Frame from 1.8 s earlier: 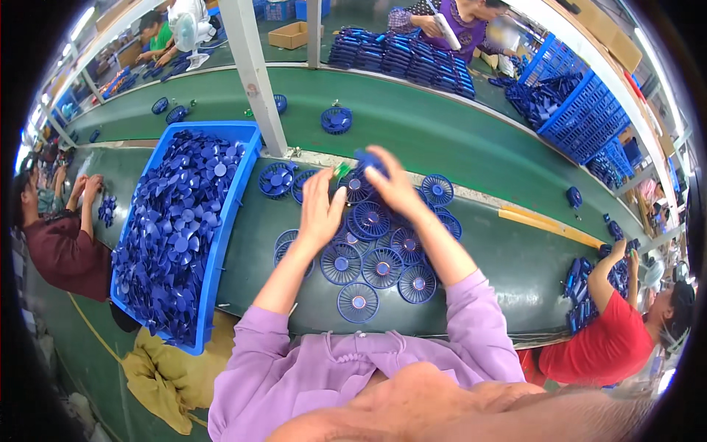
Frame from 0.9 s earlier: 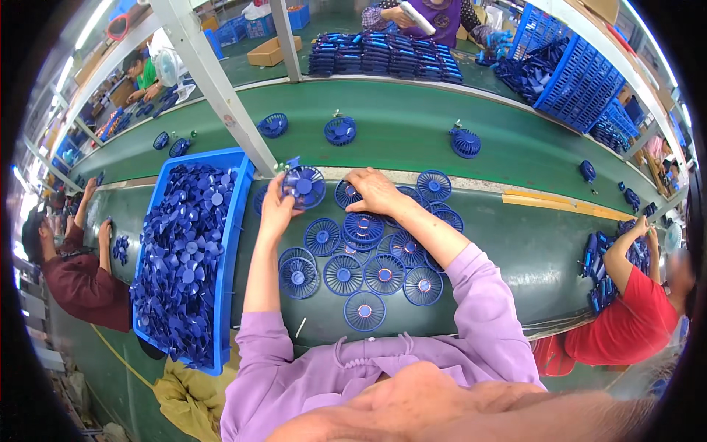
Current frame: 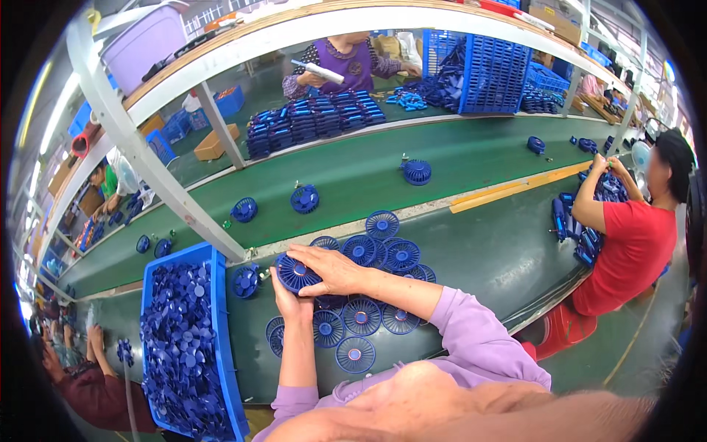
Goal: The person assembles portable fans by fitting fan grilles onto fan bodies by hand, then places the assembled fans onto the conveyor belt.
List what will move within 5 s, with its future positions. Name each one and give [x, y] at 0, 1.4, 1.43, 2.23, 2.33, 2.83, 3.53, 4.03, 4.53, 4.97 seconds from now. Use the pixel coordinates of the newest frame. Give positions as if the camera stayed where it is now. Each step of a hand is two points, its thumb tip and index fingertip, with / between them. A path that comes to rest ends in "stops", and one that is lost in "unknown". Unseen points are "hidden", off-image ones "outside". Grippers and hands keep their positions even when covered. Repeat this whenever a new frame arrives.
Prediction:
blue fan body: [296, 275] [389, 180] [386, 180] [489, 151] stops
blue fan body: [305, 199] [305, 199] [305, 199] [313, 197] [313, 209] [349, 242] [347, 237] [354, 229] [346, 225] [372, 192]
round blue fan grille: [297, 271] [388, 178] [386, 178] [489, 149] stops
round blue fan grille: [382, 225] [382, 225] [382, 225] [379, 204] [382, 197] [353, 228] [341, 241] [351, 233] [345, 227] [373, 193]
left hand: [271, 268]/[286, 254] [326, 197]/[316, 192] [323, 197]/[312, 192] [293, 200]/[305, 198] [287, 208]/[305, 201] [313, 232]/[335, 222] [306, 240]/[313, 227] [352, 250]/[326, 232] [326, 244]/[313, 227] [343, 212]/[330, 198]
right hand: [303, 294]/[290, 250] [381, 186]/[394, 166] [381, 191]/[392, 170] [378, 214]/[372, 196] [388, 188]/[373, 187] [348, 231]/[348, 208] [329, 266]/[325, 225] [347, 228]/[322, 228] [338, 252]/[329, 222] [365, 202]/[372, 186]

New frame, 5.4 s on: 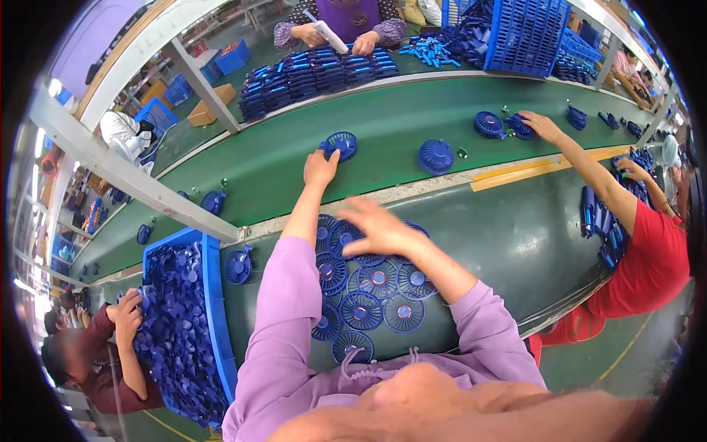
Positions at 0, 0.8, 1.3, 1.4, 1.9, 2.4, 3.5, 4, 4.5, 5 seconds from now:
blue fan body: [340, 146] [335, 211] [333, 249] [334, 250] [320, 245] [319, 248] [323, 245] [328, 245] [334, 239] [337, 234]
round blue fan grille: [346, 239] [350, 208] [330, 240] [330, 240] [326, 234] [333, 233] [339, 233] [337, 237] [344, 231] [346, 229]
left hand: [334, 152]/[322, 154] [302, 196]/[316, 190] [296, 220]/[318, 207] [293, 222]/[318, 208] [304, 234]/[306, 212] [315, 229]/[316, 209] [326, 248]/[314, 222] [315, 243]/[311, 219] [325, 248]/[316, 222] [354, 250]/[332, 232]
right hand: [350, 250]/[343, 212] [344, 205]/[348, 191] [324, 256]/[316, 212] [325, 264]/[316, 211] [329, 257]/[322, 203] [338, 254]/[330, 196] [356, 251]/[333, 201] [346, 268]/[326, 206] [357, 258]/[333, 203] [360, 230]/[325, 217]

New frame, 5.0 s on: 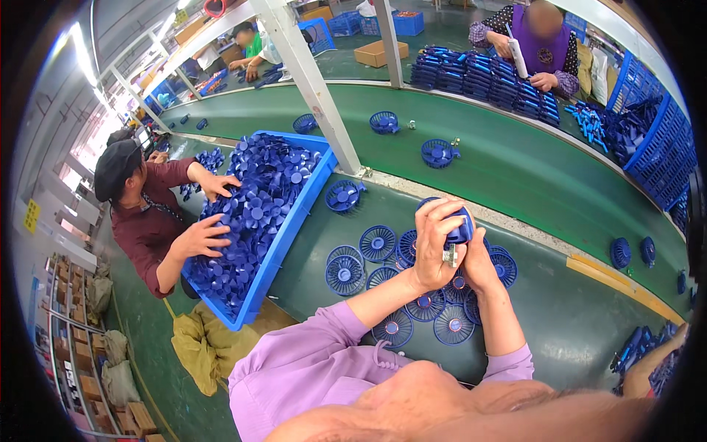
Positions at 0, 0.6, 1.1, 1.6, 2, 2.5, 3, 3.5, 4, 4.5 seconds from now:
blue fan body: [454, 223] [469, 201] [549, 217] stops
blue fan body: [437, 152] [437, 152] [463, 161] [456, 158] [456, 198] [476, 225] [478, 238] [510, 230] [549, 192] [575, 206]
blue fan body: [383, 123] [383, 123] [383, 123] [383, 123] [383, 123] [383, 123] [383, 123] [383, 123] [383, 123] [473, 145]
round blue fan grille: [463, 224] [474, 202] [550, 215] stops
round blue fan grille: hidden hidden [466, 249] [472, 231] [494, 211] [478, 214] [465, 229] [502, 225] [544, 188] [576, 204]
left hand: [467, 243]/[460, 217] [469, 206]/[470, 185] [458, 150]/[450, 130] [436, 158]/[437, 153] [431, 192]/[436, 179] [416, 188]/[438, 189] [414, 190]/[437, 189] [430, 200]/[432, 180] [450, 167]/[449, 146] [458, 154]/[453, 149]
right hand: [480, 231]/[451, 204] [473, 210]/[475, 188] [491, 225]/[506, 201] [460, 243]/[466, 210] [507, 195]/[487, 183] [459, 207]/[472, 182] [415, 241]/[448, 188] [448, 214]/[451, 185] [499, 204]/[524, 190] [496, 214]/[501, 208]

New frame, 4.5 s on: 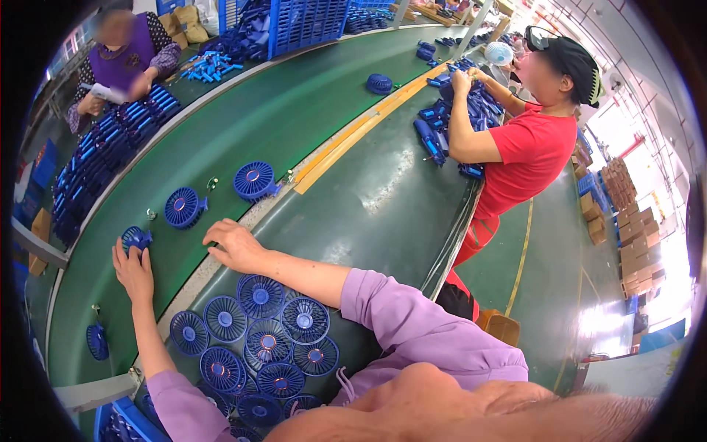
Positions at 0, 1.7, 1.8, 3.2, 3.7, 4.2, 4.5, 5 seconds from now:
blue fan body: [135, 240] [236, 383] [246, 396] [196, 396] [240, 171] stops
blue fan body: [97, 341] [97, 341] [97, 341] [97, 341] [97, 341] [136, 269] [153, 273] [135, 345]
round blue fan grille: [261, 295] [228, 382] [233, 387] [196, 384] [240, 169] stops
left hand: [141, 252]/[135, 254] [183, 358]/[186, 332] [183, 358]/[185, 333] [191, 344]/[184, 337] [158, 295]/[142, 289] [132, 271]/[113, 267] [136, 274]/[133, 275] [124, 357]/[126, 336]
right hand: [212, 252]/[208, 244] [213, 360]/[209, 346] [217, 373]/[212, 359] [206, 348]/[183, 325] [237, 209]/[226, 187] [259, 203]/[252, 186] [228, 325]/[195, 304] [217, 333]/[192, 324]

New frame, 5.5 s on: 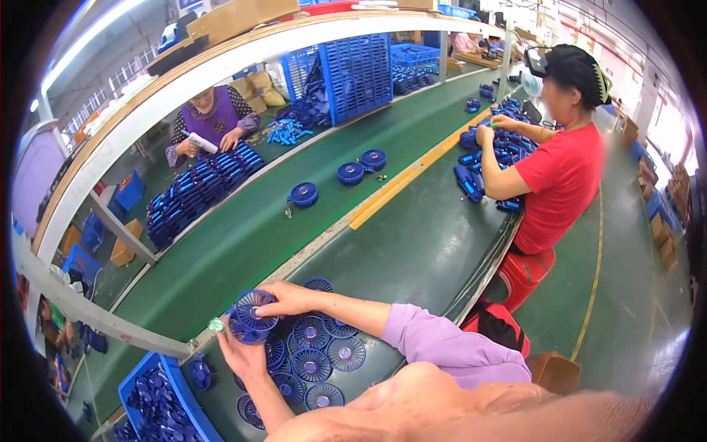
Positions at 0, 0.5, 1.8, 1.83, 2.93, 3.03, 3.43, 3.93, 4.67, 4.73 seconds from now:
blue fan body: [249, 324] [255, 335] [331, 191] stops
blue fan body: [201, 372] [201, 372] [200, 362] [201, 361] [224, 329] [235, 325] [238, 338] [239, 339] [247, 312] [253, 285]
round blue fan grille: [256, 311] [257, 331] [331, 189] stops
round blue fan grille: hidden hidden [276, 324] [273, 331] [238, 317] [232, 334] [231, 342] [235, 337] [249, 307] [254, 282]
left hand: [218, 331]/[227, 313] [230, 329]/[236, 318] [210, 349]/[193, 346] [211, 346]/[194, 343] [240, 329]/[229, 314] [242, 326]/[242, 314] [232, 335]/[242, 316] [234, 341]/[237, 325] [248, 332]/[239, 319] [259, 337]/[246, 324]
right hand: [258, 314]/[256, 305] [263, 352]/[238, 313] [280, 302]/[265, 289] [280, 313]/[261, 299] [258, 303]/[243, 284] [260, 322]/[239, 293] [261, 346]/[235, 320] [259, 350]/[235, 320] [247, 321]/[234, 301] [250, 302]/[240, 280]

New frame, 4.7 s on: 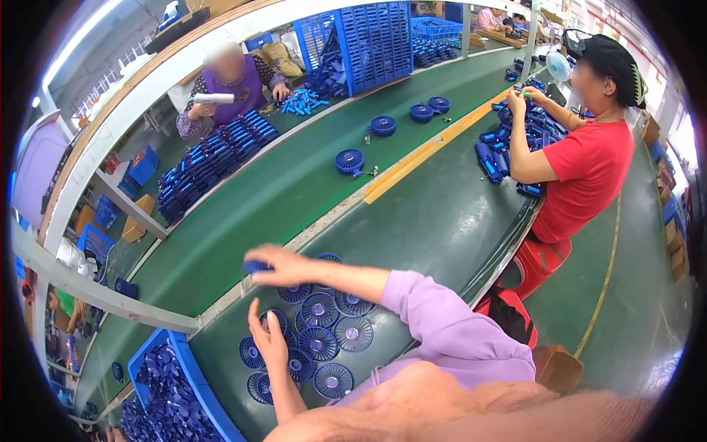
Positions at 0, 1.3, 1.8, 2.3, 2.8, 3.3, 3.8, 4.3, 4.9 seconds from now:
blue fan body: [257, 266] [304, 202] stops
round blue fan grille: [257, 264] [303, 199] stops
left hand: [266, 316]/[253, 302] [270, 345]/[256, 328] [253, 349]/[236, 334] [255, 337]/[240, 323] [251, 339]/[239, 328] [367, 384]/[361, 357] [349, 360]/[348, 345] [369, 347]/[358, 321] [369, 348]/[359, 321]
right hand: [257, 281]/[247, 258] [332, 276]/[326, 259] [330, 273]/[325, 258] [333, 268]/[328, 255] [332, 270]/[327, 257] stops

